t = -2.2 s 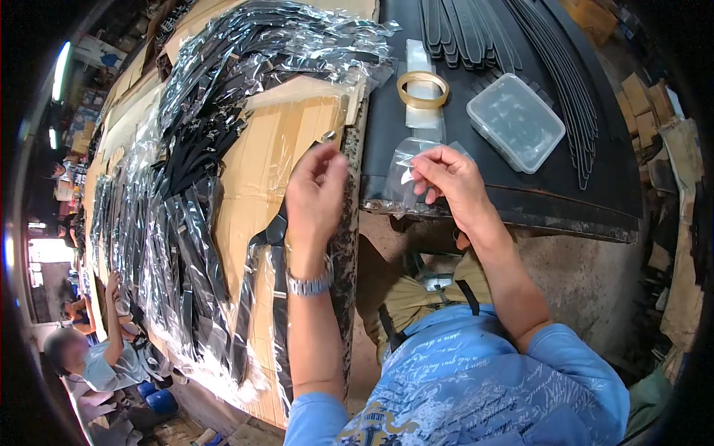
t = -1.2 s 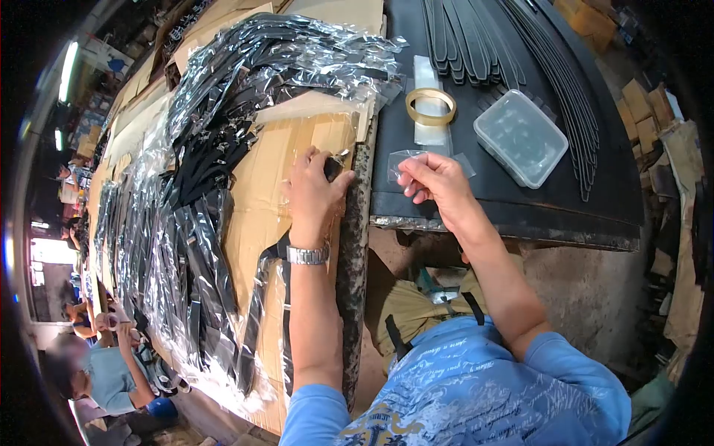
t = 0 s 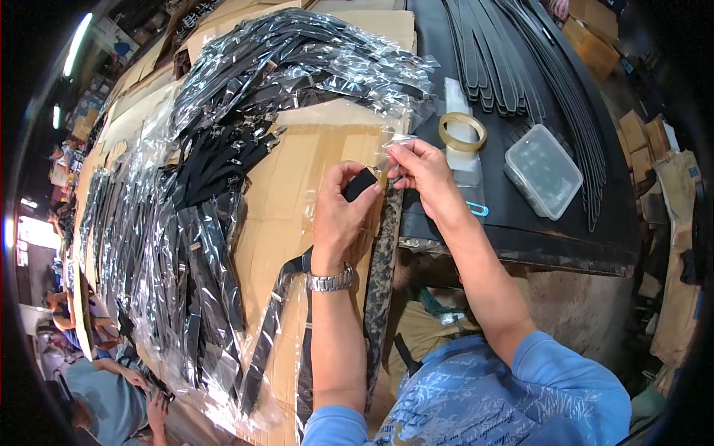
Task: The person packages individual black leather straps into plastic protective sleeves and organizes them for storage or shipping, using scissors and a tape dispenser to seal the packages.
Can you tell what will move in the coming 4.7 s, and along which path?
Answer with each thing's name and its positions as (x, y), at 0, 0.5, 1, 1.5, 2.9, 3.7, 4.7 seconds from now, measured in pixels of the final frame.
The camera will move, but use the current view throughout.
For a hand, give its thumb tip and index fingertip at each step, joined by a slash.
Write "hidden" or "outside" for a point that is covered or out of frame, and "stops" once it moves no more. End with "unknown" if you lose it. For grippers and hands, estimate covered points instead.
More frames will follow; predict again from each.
black Y-shaped suspender strap: (303, 262) (289, 271) (310, 261) (306, 259) (294, 283) (294, 248) (293, 243)
small clear plastic sleeve: (404, 147) (380, 155) (354, 153) (338, 164) (306, 217) (309, 192) (298, 192)
left hand: (377, 187)/(360, 172) (360, 196)/(341, 163) (333, 216)/(318, 177) (321, 219)/(308, 182) (295, 262)/(290, 230) (258, 248)/(263, 235) (290, 259)/(284, 226)
right hand: (394, 146)/(391, 151) (376, 162)/(376, 159) (347, 164)/(349, 166) (327, 189)/(328, 187) (312, 237)/(315, 234) (301, 220)/(306, 218) (295, 212)/(300, 216)

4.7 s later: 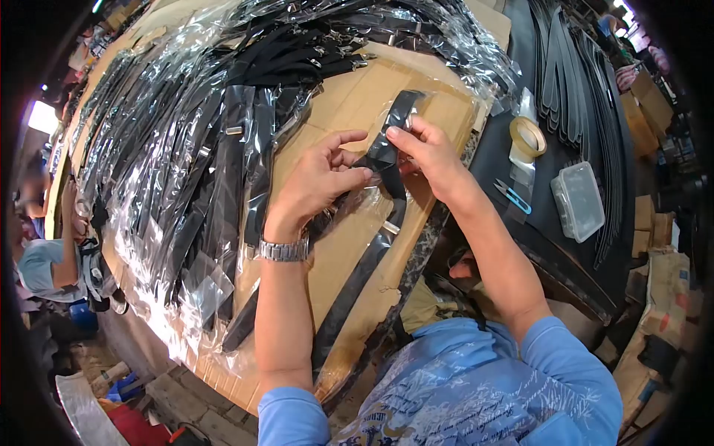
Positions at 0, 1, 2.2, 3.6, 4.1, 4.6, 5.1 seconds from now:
black Y-shaped suspender strap: (382, 159) (386, 158) (375, 163) (385, 151) (365, 142) (360, 153) (362, 161)
small clear plastic sleeve: (402, 113) (403, 116) (390, 118) (406, 116) (391, 108) (392, 119) (388, 122)
left hand: (368, 176)/(365, 141) (375, 169)/(366, 135) (362, 151)/(357, 133) (373, 153)/(365, 142) (350, 149)/(346, 133) (344, 162)/(343, 145) (351, 170)/(345, 154)
right hand: (392, 130)/(389, 138) (394, 157)/(395, 166) (375, 170)/(373, 156) (391, 212)/(392, 208) (367, 183)/(355, 187) (361, 182)/(360, 190) (360, 176)/(366, 186)

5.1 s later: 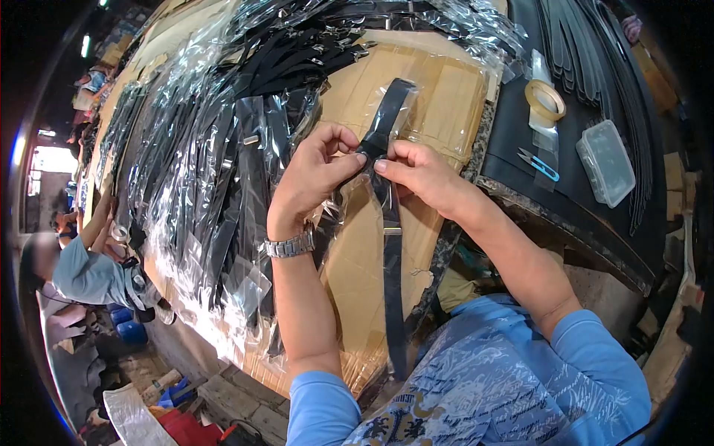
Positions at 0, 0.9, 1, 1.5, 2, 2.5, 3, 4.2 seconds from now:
black Y-shaped suspender strap: (374, 149) (379, 140) (381, 142) (389, 142) (392, 144) (394, 145) (398, 146) (411, 141)
small clear plastic sleeve: (393, 107) (397, 101) (399, 101) (403, 101) (406, 100) (408, 103) (412, 107) (426, 101)
left hand: (364, 160)/(356, 145) (371, 158)/(358, 136) (374, 158)/(363, 135) (380, 156)/(372, 139) (382, 147)/(373, 137) (385, 152)/(376, 140) (388, 156)/(382, 143) (397, 156)/(388, 138)
right hand: (375, 164)/(382, 174) (393, 165)/(393, 170) (392, 166)/(392, 176) (396, 151)/(399, 161) (402, 168)/(395, 150) (405, 164)/(409, 126) (403, 163)/(408, 124) (426, 116)/(415, 130)

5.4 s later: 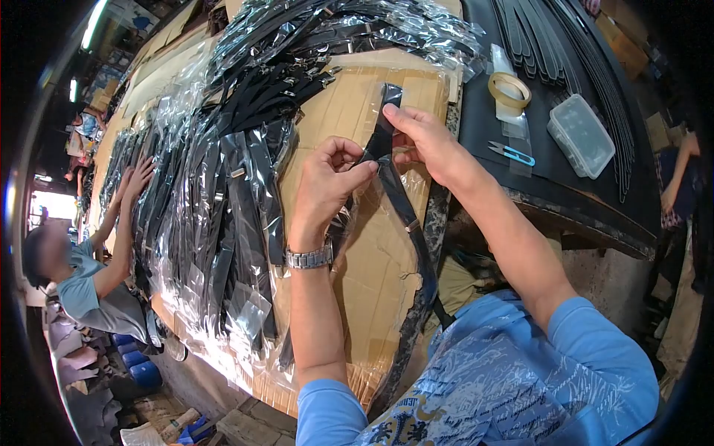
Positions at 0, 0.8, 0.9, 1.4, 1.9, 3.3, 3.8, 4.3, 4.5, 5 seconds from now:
left hand: (373, 166)/(362, 154) (362, 160)/(351, 142) (364, 160)/(352, 142) (369, 168)/(362, 155) (370, 160)/(364, 150) (379, 163)/(361, 138) (379, 164)/(362, 134) (379, 165)/(365, 136) (378, 164)/(367, 138) (375, 162)/(358, 141)
right hand: (389, 105)/(381, 126) (381, 150)/(386, 157) (380, 153)/(385, 160) (377, 151)/(381, 158) (383, 156)/(387, 166) (385, 137)/(385, 137) (391, 142)/(390, 142) (395, 142)/(393, 140) (395, 160)/(391, 138) (391, 158)/(391, 133)

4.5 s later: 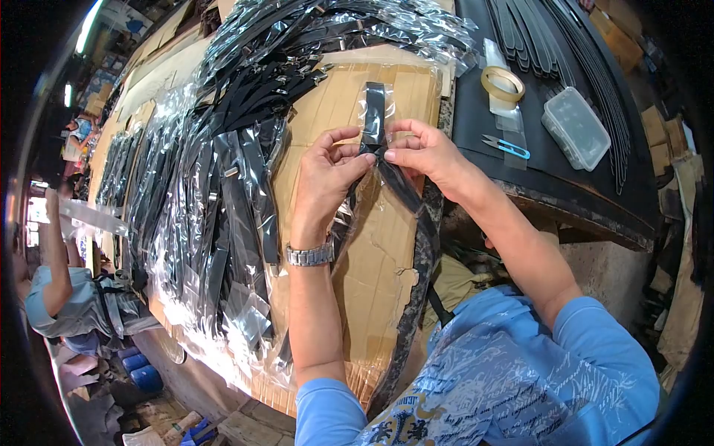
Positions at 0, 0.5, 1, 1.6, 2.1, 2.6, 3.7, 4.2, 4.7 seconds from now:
right hand: (388, 154)/(384, 132) (384, 152)/(383, 128) (374, 128)/(373, 116) (371, 138)/(371, 121) (376, 148)/(375, 126) (380, 149)/(382, 119) (380, 146)/(379, 117) stops

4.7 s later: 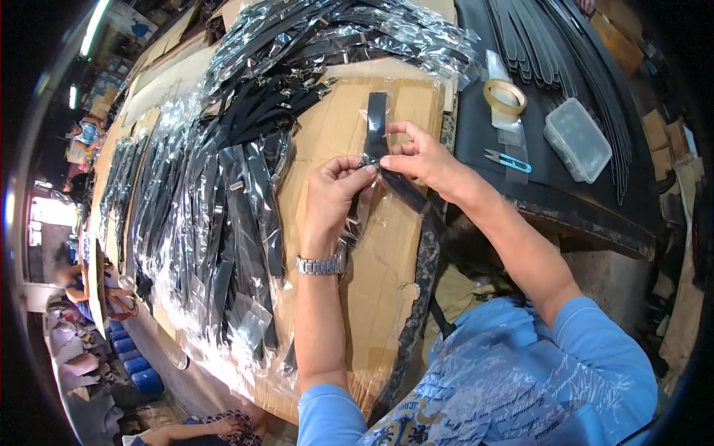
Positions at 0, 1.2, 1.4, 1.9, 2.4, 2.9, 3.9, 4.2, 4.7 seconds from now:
small clear plastic sleeve: (376, 119) (364, 116) (364, 114) (362, 113) (364, 112) (363, 105) (361, 109) (357, 115) (354, 118)
right hand: (385, 161)/(383, 135) (379, 158)/(374, 145) (378, 155)/(377, 148) (375, 143)/(372, 134) (428, 151)/(427, 135) (616, 148)/(614, 144) (633, 137)/(626, 131) (463, 178)/(445, 158) (383, 150)/(374, 133)

